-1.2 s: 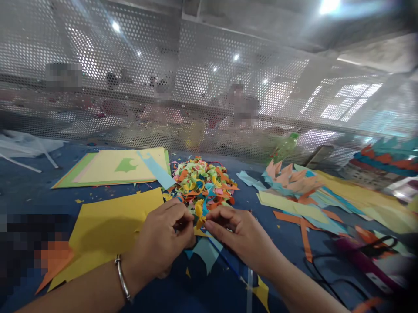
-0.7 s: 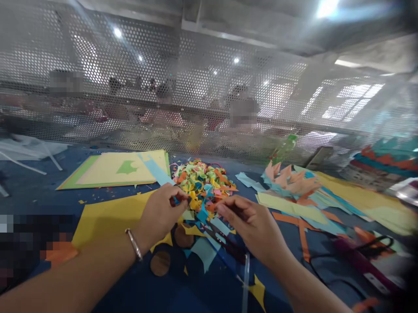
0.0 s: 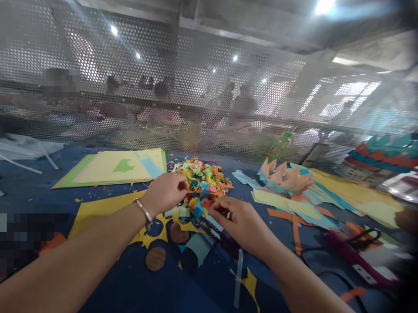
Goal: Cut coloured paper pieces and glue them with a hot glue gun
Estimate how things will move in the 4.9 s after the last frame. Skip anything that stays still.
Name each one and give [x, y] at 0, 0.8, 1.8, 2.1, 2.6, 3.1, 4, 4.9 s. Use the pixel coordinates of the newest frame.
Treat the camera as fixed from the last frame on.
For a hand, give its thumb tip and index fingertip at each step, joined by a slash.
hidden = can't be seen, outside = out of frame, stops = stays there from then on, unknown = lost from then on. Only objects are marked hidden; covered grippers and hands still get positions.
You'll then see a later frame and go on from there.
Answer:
light blue paper piece: [199, 248] [199, 248] [206, 241] [201, 242] [198, 213] [195, 185] [202, 209] [198, 197]
brown cardboard disc: [155, 258] [155, 258] [155, 258] [155, 258] [155, 258] [155, 258] [156, 258] [204, 220]
dark thread snips: [211, 230] [210, 230] [212, 228] [211, 221] [217, 207] [230, 204] [215, 201] [216, 201]
left hand: [185, 190]/[187, 193] [187, 256]/[187, 238] [197, 257]/[198, 229] [189, 243]/[189, 237] [187, 222]/[184, 223] [203, 204]/[194, 194] [155, 264]/[149, 256] [208, 224]/[193, 226]
right hand: [213, 211]/[214, 220] [226, 232]/[224, 234] [224, 236]/[223, 234] [222, 227]/[223, 226] [223, 207]/[227, 209] [226, 193]/[229, 200] [205, 210]/[207, 210] [206, 207]/[213, 215]

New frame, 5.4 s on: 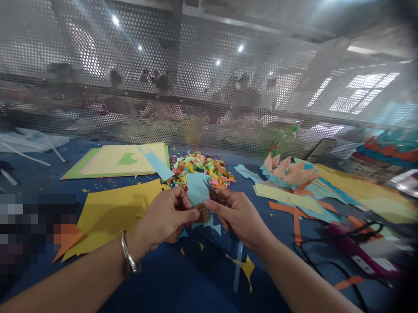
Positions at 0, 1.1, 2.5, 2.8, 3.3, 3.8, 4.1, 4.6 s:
light blue paper piece: [197, 188] [188, 179] [192, 177] [192, 179] [197, 177] [205, 181] [205, 182] [207, 186]
brown cardboard disc: [201, 213] [194, 197] [196, 203] [196, 204] [194, 203] [190, 204] stops
dark thread snips: [213, 192] [209, 198] [207, 199] [207, 200] [206, 203] hidden hidden hidden
left hand: [203, 214]/[187, 209] [195, 195]/[182, 189] [198, 202]/[179, 198] [198, 201]/[179, 196] [197, 202]/[178, 187] [195, 204]/[181, 187] stops
right hand: [204, 201]/[212, 209] [211, 191]/[220, 211] [207, 195]/[216, 215] [208, 195]/[215, 218] [206, 196]/[214, 220] [205, 199]/[213, 223] stops

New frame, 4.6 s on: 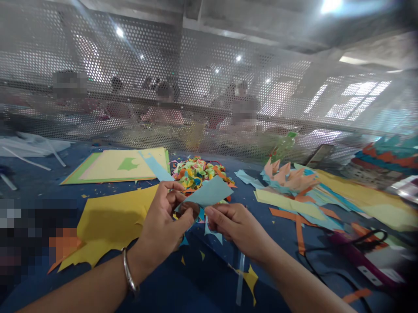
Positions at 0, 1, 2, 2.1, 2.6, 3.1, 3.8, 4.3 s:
light blue paper piece: [209, 192] [204, 198] [196, 210] [196, 211] [197, 208] [192, 202] [193, 204] hidden
brown cardboard disc: [189, 210] [191, 211] [193, 217] [194, 218] [196, 216] [191, 210] [195, 214] [194, 217]
left hand: [194, 212]/[183, 192] [195, 212]/[184, 193] [199, 219]/[192, 196] [198, 219]/[191, 195] [204, 219]/[194, 205] [199, 210]/[195, 213] [203, 215]/[199, 220] [203, 217]/[199, 222]
right hand: [206, 208]/[215, 231] [205, 209]/[215, 231] [204, 209]/[217, 232] [207, 205]/[215, 227] [203, 215]/[209, 223] [205, 210]/[209, 228] [205, 210]/[214, 230] [206, 211]/[218, 233]

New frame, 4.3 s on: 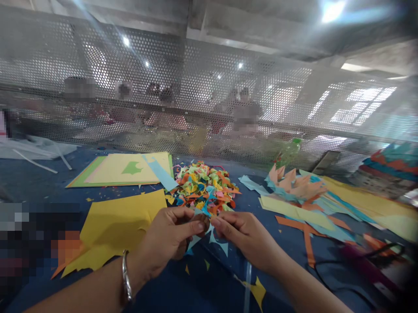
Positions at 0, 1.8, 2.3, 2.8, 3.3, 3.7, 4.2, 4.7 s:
light blue paper piece: hidden hidden hidden hidden [201, 224] [204, 213] stops
brown cardboard disc: [200, 223] [199, 223] [198, 224] [197, 225] [200, 234] [203, 222] stops
dark thread snips: hidden hidden hidden hidden [217, 224] [224, 219] hidden hidden
left hand: [209, 224]/[205, 230] [207, 229]/[205, 230] [207, 229]/[205, 231] [205, 230]/[203, 232] [212, 244]/[202, 248] [211, 220]/[205, 224] [206, 220]/[204, 225] [207, 223]/[205, 229]

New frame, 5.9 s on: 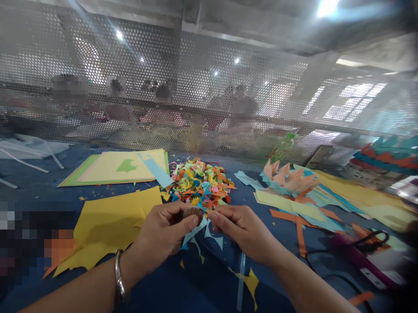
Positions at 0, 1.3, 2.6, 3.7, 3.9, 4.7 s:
brown cardboard disc: [193, 217] [194, 226] [193, 226] [201, 275] stops
brown cardboard disc: [173, 246] [173, 246] [173, 246] [173, 255] [193, 225] [204, 207]
dark thread snips: hidden hidden hidden [211, 210] [212, 212] [223, 205]
left hand: [202, 219]/[197, 226] [203, 222]/[190, 227] [201, 225]/[198, 228] [184, 250]/[183, 245] [196, 228]/[192, 222] [172, 208]/[180, 207]
right hand: [209, 214]/[221, 236] [208, 216]/[221, 237] [206, 214]/[220, 237] [204, 217]/[224, 230] [202, 222]/[215, 230] [209, 210]/[209, 213]

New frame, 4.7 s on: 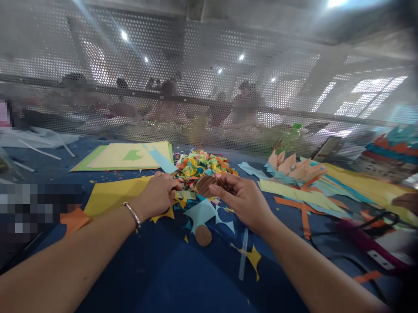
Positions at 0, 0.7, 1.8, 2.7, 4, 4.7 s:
brown cardboard disc: [206, 186] [206, 187] [214, 175] [235, 163] [206, 194] [205, 200]
dark thread snips: [224, 183] [223, 183] [239, 172] [265, 162] [220, 179] [217, 187]
yellow paper sheet with scalloped edge: [124, 197] [136, 208] [175, 171] [200, 157] [189, 167] [187, 171]
left hand: [175, 189]/[183, 190] [153, 180]/[156, 181] [180, 188]/[190, 182] [181, 168]/[182, 165] [191, 178]/[199, 175] [207, 198]/[208, 184]
right hand: [211, 187]/[211, 191] [211, 187]/[213, 194] [221, 175]/[227, 177] [243, 164]/[247, 165] [211, 188]/[212, 189] [208, 193]/[210, 196]

